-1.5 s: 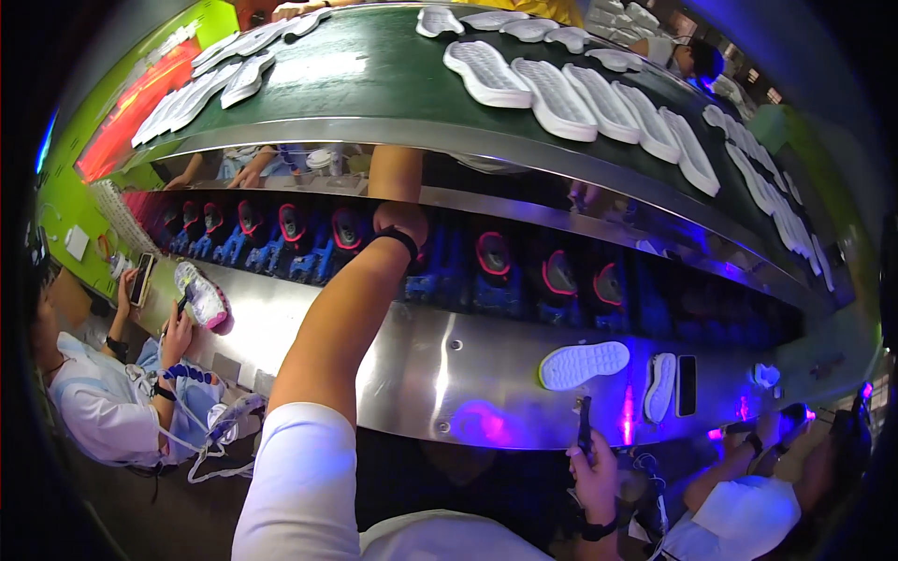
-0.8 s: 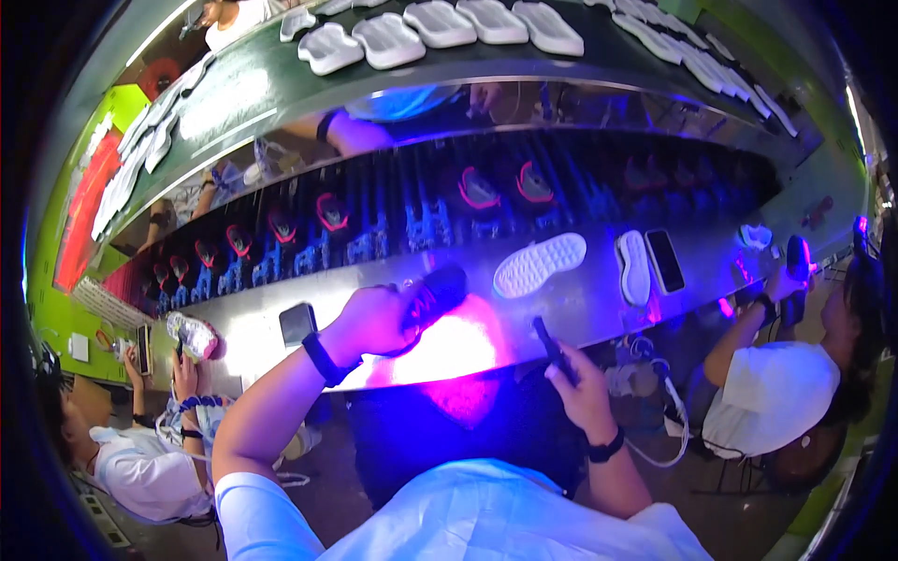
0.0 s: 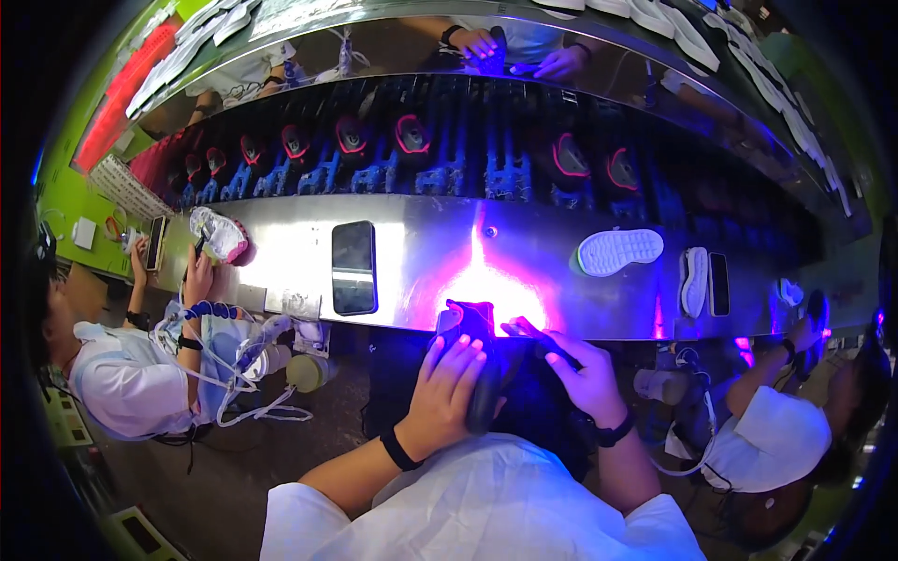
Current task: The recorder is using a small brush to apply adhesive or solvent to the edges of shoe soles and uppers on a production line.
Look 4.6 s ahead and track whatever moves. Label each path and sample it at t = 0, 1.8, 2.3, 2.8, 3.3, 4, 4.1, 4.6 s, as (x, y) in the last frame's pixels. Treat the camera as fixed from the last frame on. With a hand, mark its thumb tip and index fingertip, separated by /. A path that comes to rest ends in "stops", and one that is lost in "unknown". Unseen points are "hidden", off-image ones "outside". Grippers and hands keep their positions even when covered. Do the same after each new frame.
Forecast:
small black-handled glue brush: (544, 341) (552, 387) (582, 396) (606, 351) (586, 330) (596, 349) (593, 351) (584, 348)
black shoe upper with pink trim: (474, 358) (479, 351) (512, 346) (531, 312) (516, 306) (531, 364) stops
left hand: (498, 397)/(483, 352) (496, 399)/(504, 354) (542, 367)/(537, 320) (554, 342)/(548, 275) (493, 348)/(502, 273) (541, 407)/(544, 351) (541, 399)/(544, 353) (536, 374)/(535, 346)
right hand: (550, 359)/(550, 331) (551, 410)/(546, 380) (574, 421)/(574, 390) (608, 373)/(612, 341) (579, 354)/(578, 327) (598, 373)/(600, 339) (593, 375)/(596, 343) (586, 371)/(587, 341)

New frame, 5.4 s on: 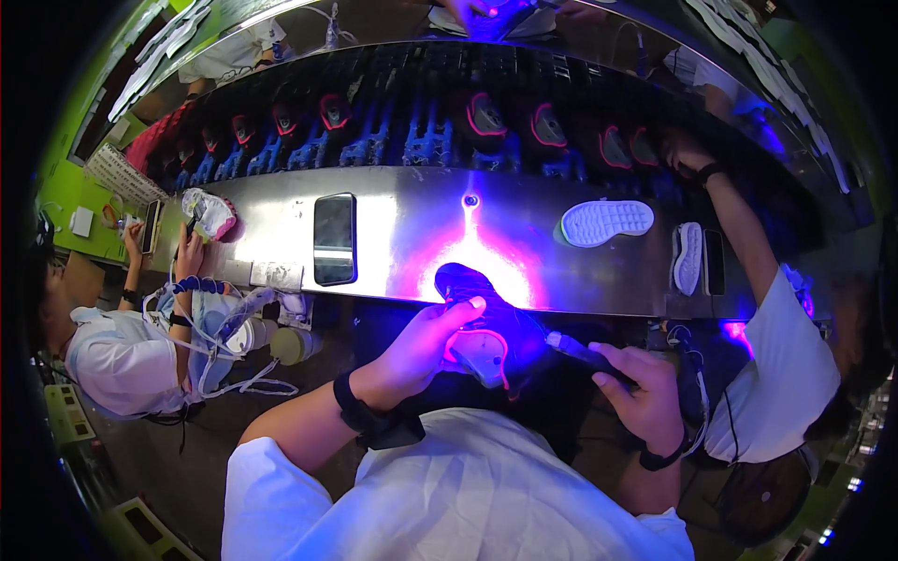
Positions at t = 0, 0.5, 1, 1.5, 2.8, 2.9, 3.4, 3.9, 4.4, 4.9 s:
small black-handled glue brush: (584, 355) (573, 321) (575, 331) (588, 343) (620, 308) (619, 301) (621, 304) (634, 317) (639, 333) (550, 309)
black shoe upper with pink trim: (484, 330) (488, 332) (487, 333) (496, 342) (352, 97) (359, 100) stops
black shoe upper with pink trim: (547, 126) (547, 126) (547, 126) (547, 126) (547, 126) (547, 126) (547, 126) (524, 150) (562, 328) (483, 333)
left hand: (478, 300)/(494, 312) (456, 304)/(495, 326) (464, 315)/(509, 363) (472, 317)/(530, 352) (407, 77)/(397, 73) (443, 70)/(437, 63) (453, 84)/(440, 79) (507, 137)/(494, 130) (511, 317)/(536, 284) (503, 385)/(492, 338)
right hand: (594, 379)/(593, 344) (596, 349)/(587, 308) (580, 353)/(579, 314) (603, 364)/(604, 327) (610, 330)/(616, 311) (608, 327)/(616, 305) (609, 326)/(616, 303) (623, 336)/(628, 317) (627, 347)/(638, 314) (559, 329)/(559, 305)

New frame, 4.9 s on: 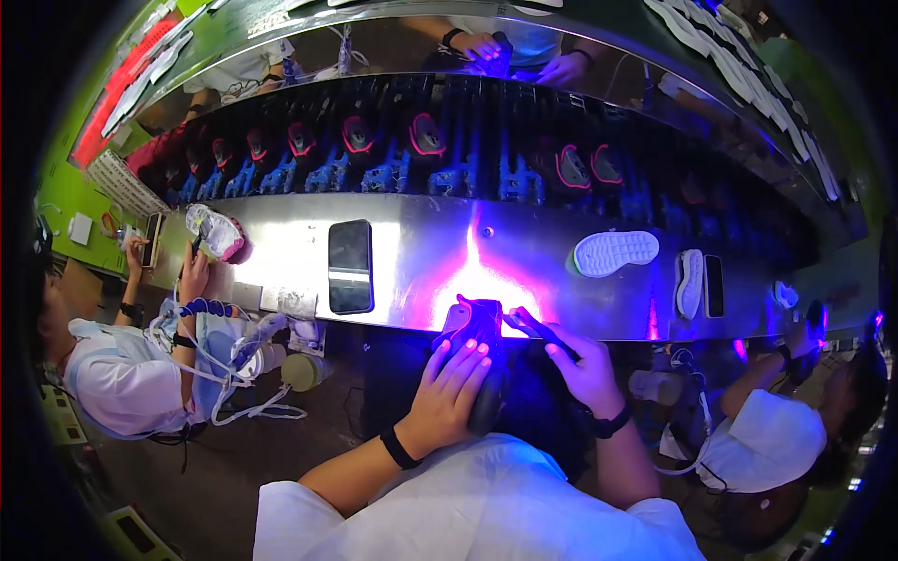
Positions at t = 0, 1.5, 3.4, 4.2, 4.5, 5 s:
small black-handled glue brush: (540, 331) (568, 387) (603, 344) (595, 370) (612, 391) (613, 368)
black shoe upper with pink trim: (478, 353) (511, 347) (555, 350) (555, 343) (549, 340) (557, 343)
left hand: (498, 403)/(486, 359) (519, 393)/(526, 342) (553, 395)/(556, 336) (552, 349)/(543, 323) (549, 342)/(536, 316) (556, 342)/(540, 317)
right hand: (549, 350)/(549, 327) (571, 406)/(566, 380) (604, 364)/(604, 327) (601, 386)/(597, 359) (614, 412)/(608, 386) (622, 386)/(616, 361)

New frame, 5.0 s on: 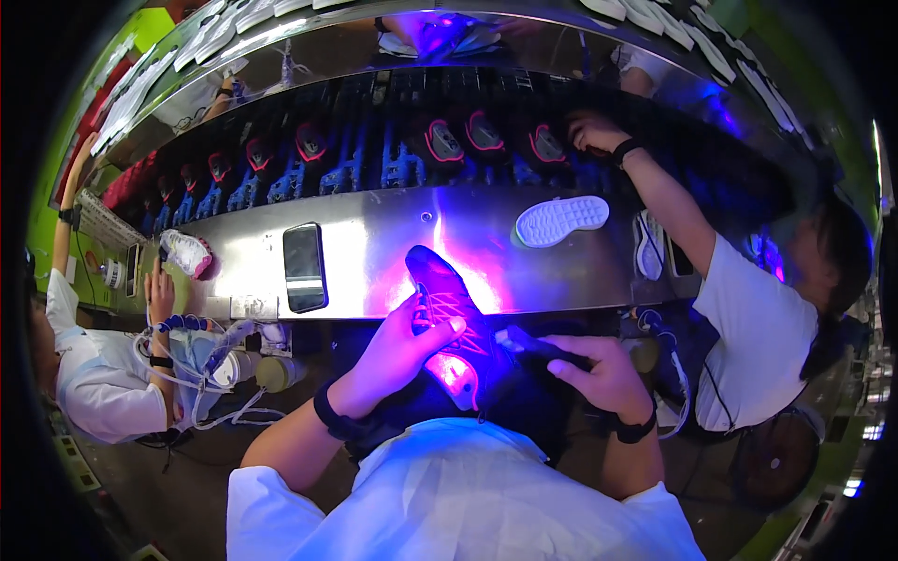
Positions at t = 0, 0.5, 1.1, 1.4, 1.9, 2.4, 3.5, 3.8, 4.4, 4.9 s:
small black-handled glue brush: (540, 348) (546, 338) (540, 311) (554, 331) (548, 316) (585, 304) (584, 291) (596, 296) (602, 297) (611, 294)
black shoe upper with pink trim: (452, 325) (451, 329) (459, 326) (474, 335) (465, 235) (356, 153) (345, 138) stops
black shoe upper with pink trim: (484, 133) (484, 133) (484, 133) (484, 133) (484, 133) (484, 133) (484, 133) (484, 133) (534, 253) (501, 285)
left hand: (459, 324)/(453, 298) (435, 302)/(459, 314) (434, 309)/(481, 328) (452, 319)/(509, 337) (455, 225)/(456, 214) (351, 132)/(347, 132) (412, 113)/(402, 104) (453, 106)/(445, 97) (486, 275)/(491, 239) (496, 300)/(510, 269)
right hand: (551, 368)/(545, 340) (563, 360)/(555, 327) (555, 329)/(546, 296) (559, 345)/(554, 313) (546, 332)/(546, 304) (580, 325)/(583, 308) (580, 312)/(581, 295) (588, 315)/(593, 296) (598, 312)/(605, 287) (603, 318)/(607, 290)

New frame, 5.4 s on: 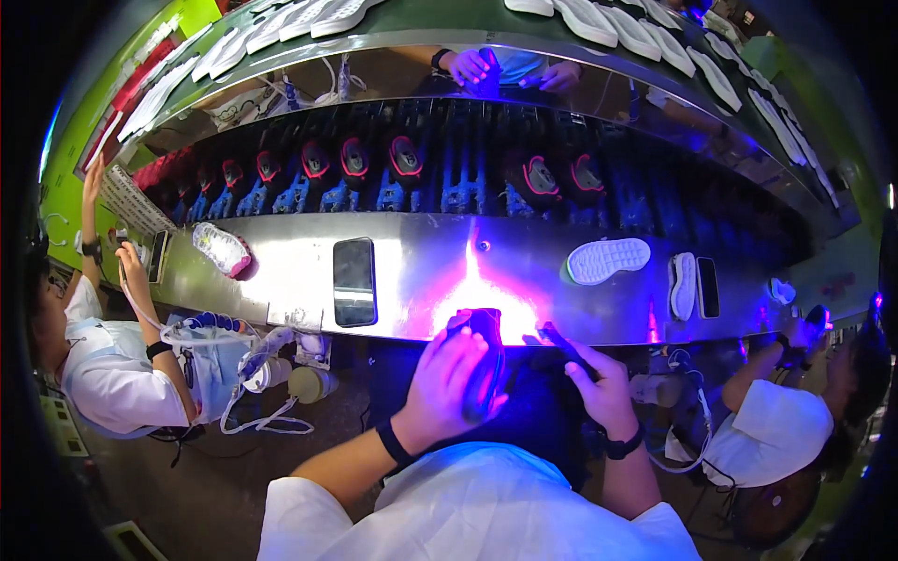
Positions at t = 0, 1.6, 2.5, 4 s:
small black-handled glue brush: (565, 349) (564, 389) (610, 361) (595, 349)
black shoe upper with pink trim: (477, 359) (513, 355) (562, 320) (570, 357)
left hand: (499, 392)/(484, 342) (529, 402)/(529, 350) (572, 346)/(563, 292) (562, 380)/(555, 349)
right hand: (568, 367)/(571, 340) (564, 409)/(558, 382) (613, 380)/(616, 352) (597, 370)/(597, 343)

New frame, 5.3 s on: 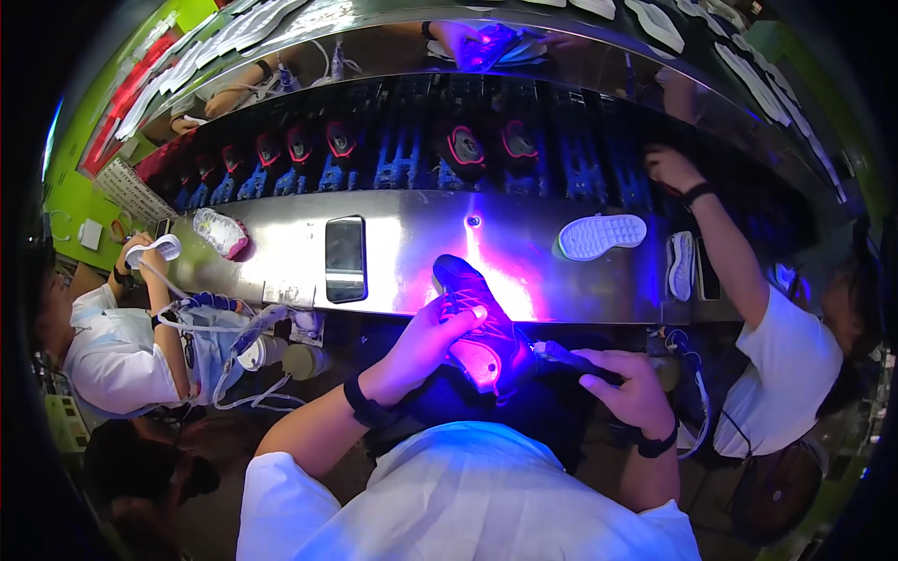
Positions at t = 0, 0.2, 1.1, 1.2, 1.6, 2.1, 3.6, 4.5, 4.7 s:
small black-handled glue brush: (571, 360) (574, 351) (562, 334) (562, 344) (562, 312) (604, 314) (619, 304) (601, 316) (567, 317)
black shoe upper with pink trim: (477, 325) (483, 329) (489, 339) (489, 340) (508, 274) (385, 141) (371, 135) stops
black shoe upper with pink trim: (518, 139) (518, 139) (518, 139) (518, 139) (518, 139) (518, 139) (589, 241) (582, 302) (546, 314)
left hand: (478, 311)/(481, 301) (473, 306)/(486, 311) (471, 325)/(525, 344) (477, 328)/(527, 342) (491, 256)/(505, 252) (386, 123)/(373, 119) (513, 272)/(518, 234) (535, 331)/(529, 280) (525, 373)/(514, 328)
right hand: (582, 383)/(575, 352) (585, 376)/(580, 343) (571, 352)/(566, 322) (569, 358)/(565, 330) (560, 335)/(562, 308) (599, 331)/(600, 314) (615, 317)/(618, 299) (600, 337)/(601, 312) (572, 333)/(572, 309)

